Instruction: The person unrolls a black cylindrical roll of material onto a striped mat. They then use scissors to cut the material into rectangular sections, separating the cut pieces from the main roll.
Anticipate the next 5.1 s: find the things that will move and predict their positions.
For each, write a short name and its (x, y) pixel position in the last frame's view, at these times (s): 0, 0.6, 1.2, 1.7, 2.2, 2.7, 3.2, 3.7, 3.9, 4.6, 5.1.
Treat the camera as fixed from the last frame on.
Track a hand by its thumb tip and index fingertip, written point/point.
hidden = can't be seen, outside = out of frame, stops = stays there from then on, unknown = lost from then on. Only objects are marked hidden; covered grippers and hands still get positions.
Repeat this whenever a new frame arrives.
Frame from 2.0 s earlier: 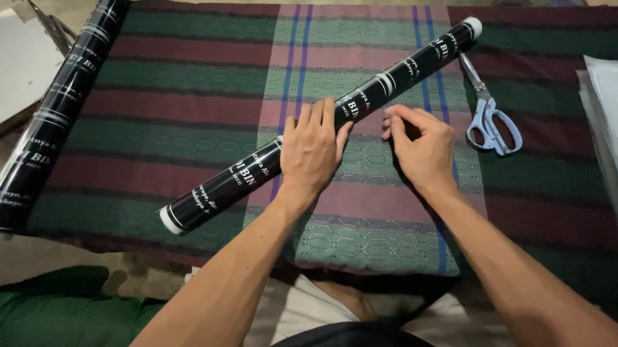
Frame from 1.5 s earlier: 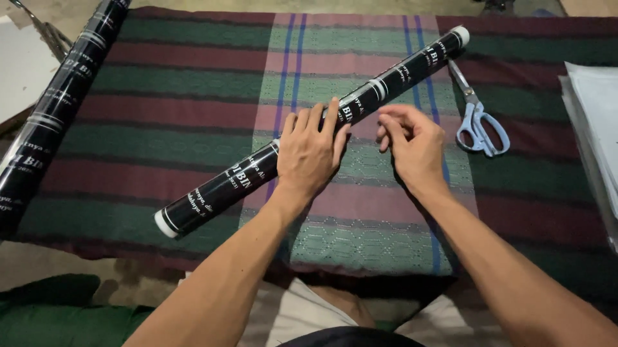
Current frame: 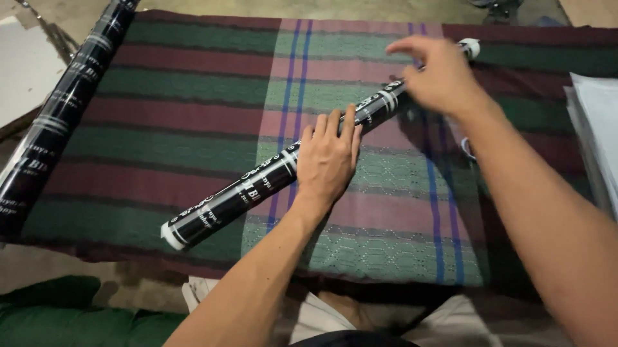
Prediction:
black printed film roll with white backing: (330, 137) (346, 97) (398, 97) (366, 93) (344, 91) (282, 89) (290, 89) (312, 83) (318, 63) (300, 62) (290, 53)
scissors with light blue handles: (466, 141) (466, 141) (466, 141) (466, 141) (466, 141) (466, 141) (507, 118) (513, 119) (540, 96) (496, 122) (494, 122)
left hand: (362, 129)/(351, 104) (344, 116)/(358, 88) (390, 132)/(378, 116) (374, 147)/(352, 103) (347, 153)/(324, 93) (284, 136)/(267, 110) (294, 149)/(270, 97) (321, 157)/(310, 101) (327, 139)/(319, 86) (302, 128)/(299, 83) (302, 122)/(291, 76)
right hand: (410, 68)/(386, 49) (397, 127)/(398, 92) (383, 100)/(401, 121) (438, 125)/(431, 135) (444, 125)/(432, 138) (460, 127)/(452, 149) (486, 135)/(497, 137) (490, 148)/(504, 152) (509, 128)/(519, 124) (458, 153)/(466, 150) (454, 155)/(462, 147)

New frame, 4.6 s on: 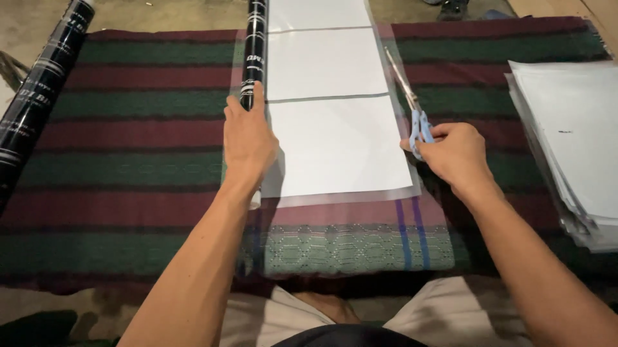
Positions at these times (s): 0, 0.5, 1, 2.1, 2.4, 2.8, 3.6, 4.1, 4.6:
black printed film roll with white backing: (253, 69) (242, 62) (302, 42) (296, 45) (296, 45) (296, 42) (289, 27) (276, 29) (277, 29)
scissors with light blue handles: (415, 111) (416, 111) (472, 97) (456, 80) (436, 87) (377, 115) (377, 98) (381, 96) (372, 102)
left hand: (262, 134)/(254, 90) (263, 127)/(247, 84) (318, 106)/(307, 66) (313, 104)/(296, 65) (319, 141)/(296, 90) (320, 125)/(301, 80) (304, 103)/(314, 103) (284, 106)/(288, 95) (297, 121)/(301, 104)
right hand: (412, 143)/(420, 139) (408, 145)/(416, 137) (457, 138)/(466, 132) (453, 120)/(469, 104) (434, 131)/(448, 116) (365, 155)/(385, 146) (357, 138)/(391, 108) (361, 132)/(399, 105) (358, 140)/(370, 125)

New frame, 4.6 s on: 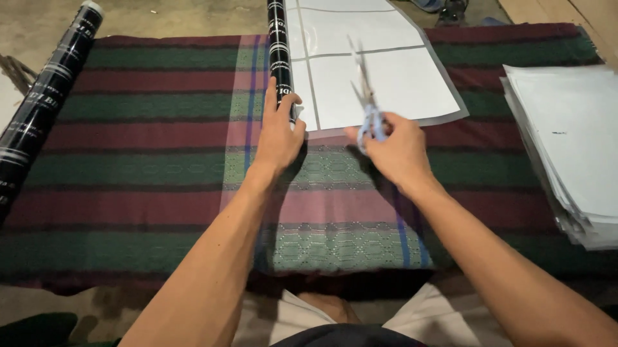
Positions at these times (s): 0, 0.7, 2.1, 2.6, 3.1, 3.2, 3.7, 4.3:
black printed film roll with white backing: (278, 35) (276, 38) (278, 55) stops
scissors with light blue handles: (370, 104) (341, 158) (331, 178) (325, 174) (325, 175) (325, 175) (324, 173) (322, 164)
left hand: (298, 122)/(301, 106) (326, 139)/(308, 120) (312, 127)/(305, 123) (305, 124)/(303, 122) (303, 124)/(303, 123) stops
right hand: (357, 141)/(368, 127) (323, 164)/(333, 188) (310, 184)/(326, 212) (303, 184)/(314, 205) (304, 184)/(311, 204) (303, 185)/(316, 209) (303, 181)/(317, 206) (301, 172)/(319, 200)

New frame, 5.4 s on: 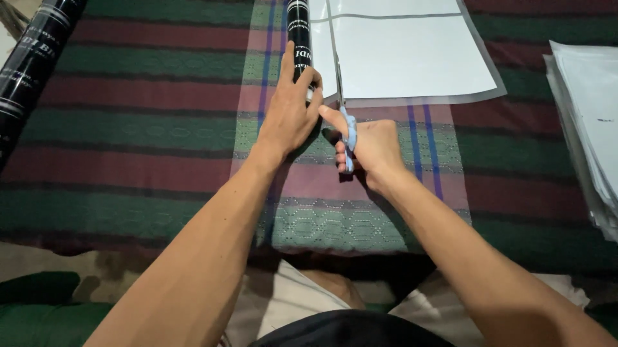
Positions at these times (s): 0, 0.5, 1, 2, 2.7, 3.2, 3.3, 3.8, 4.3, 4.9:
scissors with light blue handles: (343, 108) (343, 108) (340, 90) (338, 75) (337, 68) (337, 67) (336, 62) (336, 55) (333, 46) (331, 40)
right hand: (318, 113)/(333, 140) (319, 115)/(335, 143) (316, 90)/(331, 112) (316, 72)/(326, 92) (314, 64)/(331, 88) (313, 63)/(328, 84) (315, 56)/(330, 80) (313, 51)/(331, 78) (311, 40)/(330, 67) (308, 32)/(326, 61)

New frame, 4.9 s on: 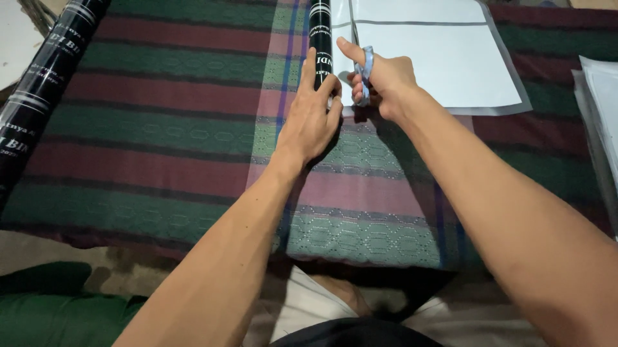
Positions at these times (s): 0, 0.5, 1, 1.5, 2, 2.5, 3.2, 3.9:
black printed film roll with white backing: (320, 13) (321, 9) (326, 23) (326, 39) (324, 39) (323, 39) (323, 39) (327, 52)
scissors with light blue handles: (358, 49) (360, 51) (369, 73) (372, 107) (369, 107) (369, 101) (368, 99) (364, 120)
left hand: (337, 97)/(338, 98) (339, 100)/(338, 97) (340, 131)/(342, 129) (343, 143)/(342, 120) (338, 96)/(334, 67) (342, 100)/(336, 62) (335, 101)/(333, 64) (346, 122)/(336, 79)
right hand: (336, 41)/(351, 70) (339, 42)/(351, 70) (346, 63)/(365, 100) (353, 105)/(361, 141) (349, 104)/(355, 137) (348, 95)/(354, 129) (345, 91)/(355, 126) (346, 124)/(352, 152)

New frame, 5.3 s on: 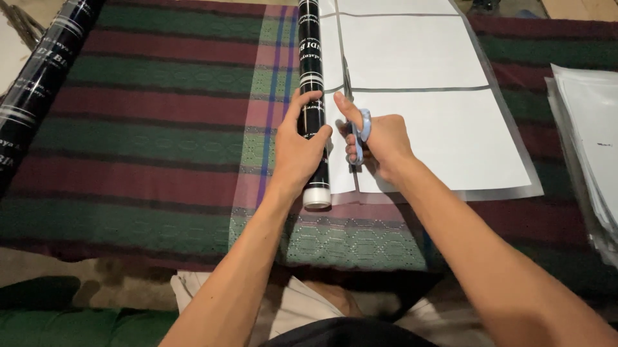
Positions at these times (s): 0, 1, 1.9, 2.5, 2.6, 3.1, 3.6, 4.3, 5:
black printed film roll with white backing: (310, 67) (311, 66) (310, 66) (312, 66) (311, 66) (311, 66) (310, 68) (312, 102) (311, 101)
scissors with light blue handles: (351, 101) (350, 90) (348, 75) (346, 65) (346, 64) (345, 60) (344, 57) (352, 112) (350, 87)
left hand: (328, 134)/(324, 93) (320, 85)/(324, 67) (324, 88)/(323, 66) (321, 86)/(324, 67) (321, 86)/(323, 67) (321, 87)/(323, 67) (325, 104)/(322, 69) (325, 149)/(323, 108) (323, 103)/(323, 80)
right hand: (331, 95)/(339, 132) (330, 79)/(340, 113) (327, 66)/(337, 105) (331, 53)/(343, 91) (329, 51)/(345, 89) (330, 48)/(337, 85) (331, 47)/(339, 78) (336, 107)/(342, 142) (331, 76)/(339, 116)

